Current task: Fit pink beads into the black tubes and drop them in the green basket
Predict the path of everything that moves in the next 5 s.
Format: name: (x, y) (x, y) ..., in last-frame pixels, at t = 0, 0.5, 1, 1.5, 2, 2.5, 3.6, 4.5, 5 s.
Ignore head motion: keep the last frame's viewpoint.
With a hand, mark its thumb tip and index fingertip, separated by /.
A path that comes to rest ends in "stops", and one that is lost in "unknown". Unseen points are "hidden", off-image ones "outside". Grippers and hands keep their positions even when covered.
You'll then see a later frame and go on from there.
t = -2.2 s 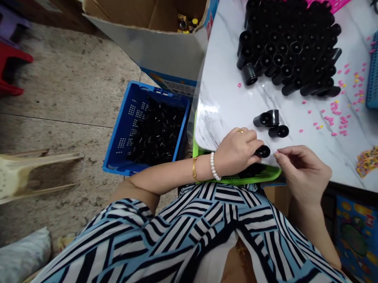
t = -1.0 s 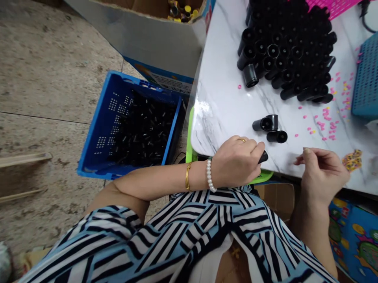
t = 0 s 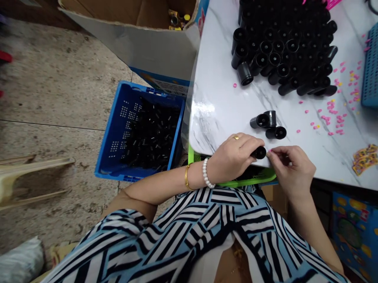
black tube: (259, 153) (258, 153) (259, 154) (258, 156) (261, 155) (257, 160) hidden hidden hidden
black tube: (259, 121) (259, 121) (259, 121) (259, 121) (259, 121) (259, 121) (263, 151) stops
pink bead: (268, 153) (259, 157) (260, 156) (261, 156) (263, 155) hidden hidden hidden hidden
left hand: (253, 154)/(262, 147) (260, 156)/(258, 149) (262, 155)/(258, 149) (259, 152)/(258, 149) (261, 153)/(258, 148) (259, 161)/(259, 154) (262, 154)/(264, 147) (266, 157)/(263, 151) (266, 157)/(263, 150)
right hand: (270, 152)/(271, 151) (264, 157)/(267, 156) (257, 155)/(262, 154) (257, 147)/(268, 150) (259, 153)/(266, 150) (262, 155)/(267, 154) (271, 156)/(273, 153) (265, 150)/(272, 146) (270, 150)/(270, 148)

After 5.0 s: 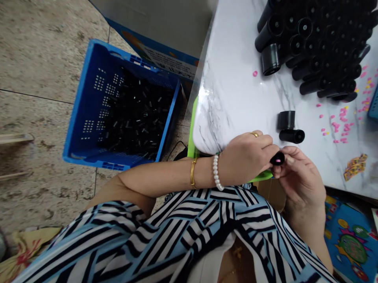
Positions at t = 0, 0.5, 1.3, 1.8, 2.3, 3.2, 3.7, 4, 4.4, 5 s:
black tube: (277, 159) (277, 160) (275, 144) (284, 157) (282, 158) (279, 157) (278, 158) (278, 159) (278, 160) (267, 188)
pink bead: (278, 161) hidden hidden hidden hidden (281, 158) (280, 157) (280, 157) (273, 171) (265, 188)
left hand: (277, 162)/(273, 154) (277, 161)/(272, 154) (279, 150)/(273, 133) (272, 158)/(283, 149) (278, 163)/(281, 149) (276, 158)/(276, 149) (278, 159)/(274, 152) (278, 158)/(274, 152) (279, 159)/(272, 153) (262, 188)/(266, 175)
right hand: (283, 156)/(281, 152) (275, 158)/(281, 152) (320, 146)/(319, 143) (292, 144)/(289, 140) (290, 157)/(290, 153) (283, 159)/(283, 157) (286, 150)/(291, 154) (284, 150)/(290, 156) (277, 155)/(284, 152) (327, 140)/(325, 137)

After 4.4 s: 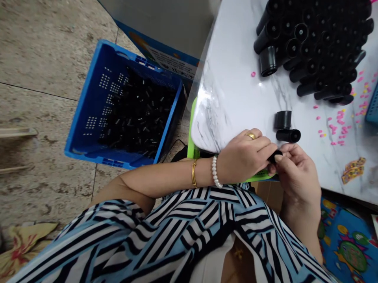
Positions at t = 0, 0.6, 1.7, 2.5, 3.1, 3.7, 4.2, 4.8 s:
black tube: (275, 157) (259, 183) hidden hidden hidden hidden hidden hidden
black tube: (283, 119) (283, 119) (270, 153) (271, 154) (273, 156) (256, 176) hidden hidden
black tube: (288, 135) (288, 135) (288, 135) (288, 135) (288, 135) (288, 135) (288, 135) (277, 152)
pink bead: (271, 169) (262, 186) hidden hidden hidden hidden hidden hidden
pink bead: hidden hidden hidden (275, 158) (266, 168) (257, 177) hidden hidden
left hand: (276, 157)/(270, 152) (259, 186)/(264, 173) (268, 156)/(276, 147) (269, 154)/(272, 150) (274, 157)/(270, 152) (255, 172)/(254, 168) (280, 145)/(293, 124) (274, 155)/(273, 146)
right hand: (275, 154)/(282, 151) (326, 141)/(324, 139) (276, 167)/(285, 157) (279, 160)/(281, 160) (274, 154)/(281, 153) (306, 162)/(306, 160) (286, 153)/(287, 151) (285, 152)/(286, 147)

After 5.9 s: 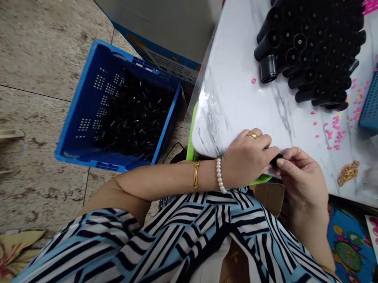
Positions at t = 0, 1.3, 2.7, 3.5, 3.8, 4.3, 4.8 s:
black tube: (276, 160) (276, 159) (261, 146) (265, 148) (266, 149) (260, 152) (334, 143)
left hand: (275, 161)/(273, 153) (273, 163)/(270, 156) (262, 149)/(268, 138) (263, 150)/(263, 143) (264, 150)/(263, 143) (261, 157)/(261, 146) (252, 86)/(252, 80)
right hand: (277, 160)/(284, 159) (284, 155)/(283, 161) (272, 146)/(269, 145) (275, 142)/(271, 143) (263, 146)/(268, 142) (256, 155)/(264, 146) (339, 139)/(350, 136)

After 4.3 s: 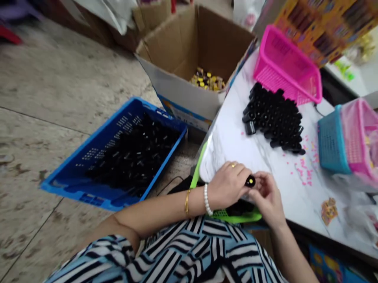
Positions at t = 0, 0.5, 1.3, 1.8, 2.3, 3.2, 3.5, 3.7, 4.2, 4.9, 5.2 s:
black tube: (250, 182) (305, 177) (323, 197) stops
bunch of black tubes: hidden (263, 123) (263, 123) (264, 121) (263, 122) (255, 166) (257, 169) (257, 169) (257, 169) (262, 174) (264, 184)
left hand: (251, 186)/(250, 177) (241, 134)/(241, 131) (264, 141)/(263, 135) (266, 125)/(262, 111) (267, 120)/(266, 109) (255, 164)/(254, 147) (256, 145)/(257, 140) (247, 148)/(257, 155) (250, 150)/(256, 148) (267, 179)/(266, 165) (263, 188)/(269, 179)
right hand: (247, 184)/(252, 177) (307, 173)/(314, 172) (276, 167)/(277, 164) (258, 129)/(272, 114) (253, 131)/(267, 112) (244, 177)/(262, 153) (278, 182)/(288, 172) (271, 185)/(273, 177) (271, 181)/(270, 180) (270, 184)/(270, 184) (268, 182)/(266, 179)

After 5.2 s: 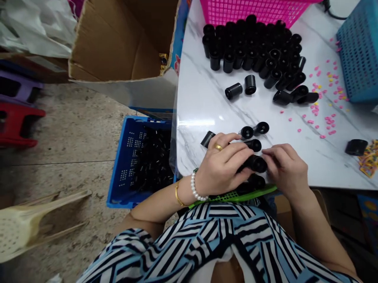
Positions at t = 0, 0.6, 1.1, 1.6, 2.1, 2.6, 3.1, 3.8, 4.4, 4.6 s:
black tube: hidden hidden hidden (272, 190) (281, 169) (282, 168) hidden hidden hidden hidden
black tube: hidden hidden hidden (248, 147) (248, 147) (248, 147) (277, 156) (278, 149) (280, 155) (279, 156)
pink bead: (267, 155) (269, 158) (267, 158) (295, 156) (291, 169) hidden hidden hidden hidden hidden
pink bead: hidden hidden hidden hidden hidden hidden hidden hidden (298, 164) (286, 159)
left hand: (251, 167)/(255, 154) (247, 164)/(255, 154) (246, 160)/(248, 151) (269, 192)/(272, 181) (278, 176)/(275, 167) (274, 171)/(296, 159) (278, 165)/(278, 150) (277, 156)/(284, 148) (273, 157)/(284, 154) (273, 157)/(284, 152)
right hand: (266, 155)/(264, 151) (265, 156)/(269, 155) (266, 155)/(272, 155) (295, 156)/(297, 157) (290, 168)/(292, 168) (294, 163)/(296, 163) (302, 157)/(301, 154) (297, 132)/(295, 132) (297, 162)/(298, 160) (286, 159)/(287, 157)

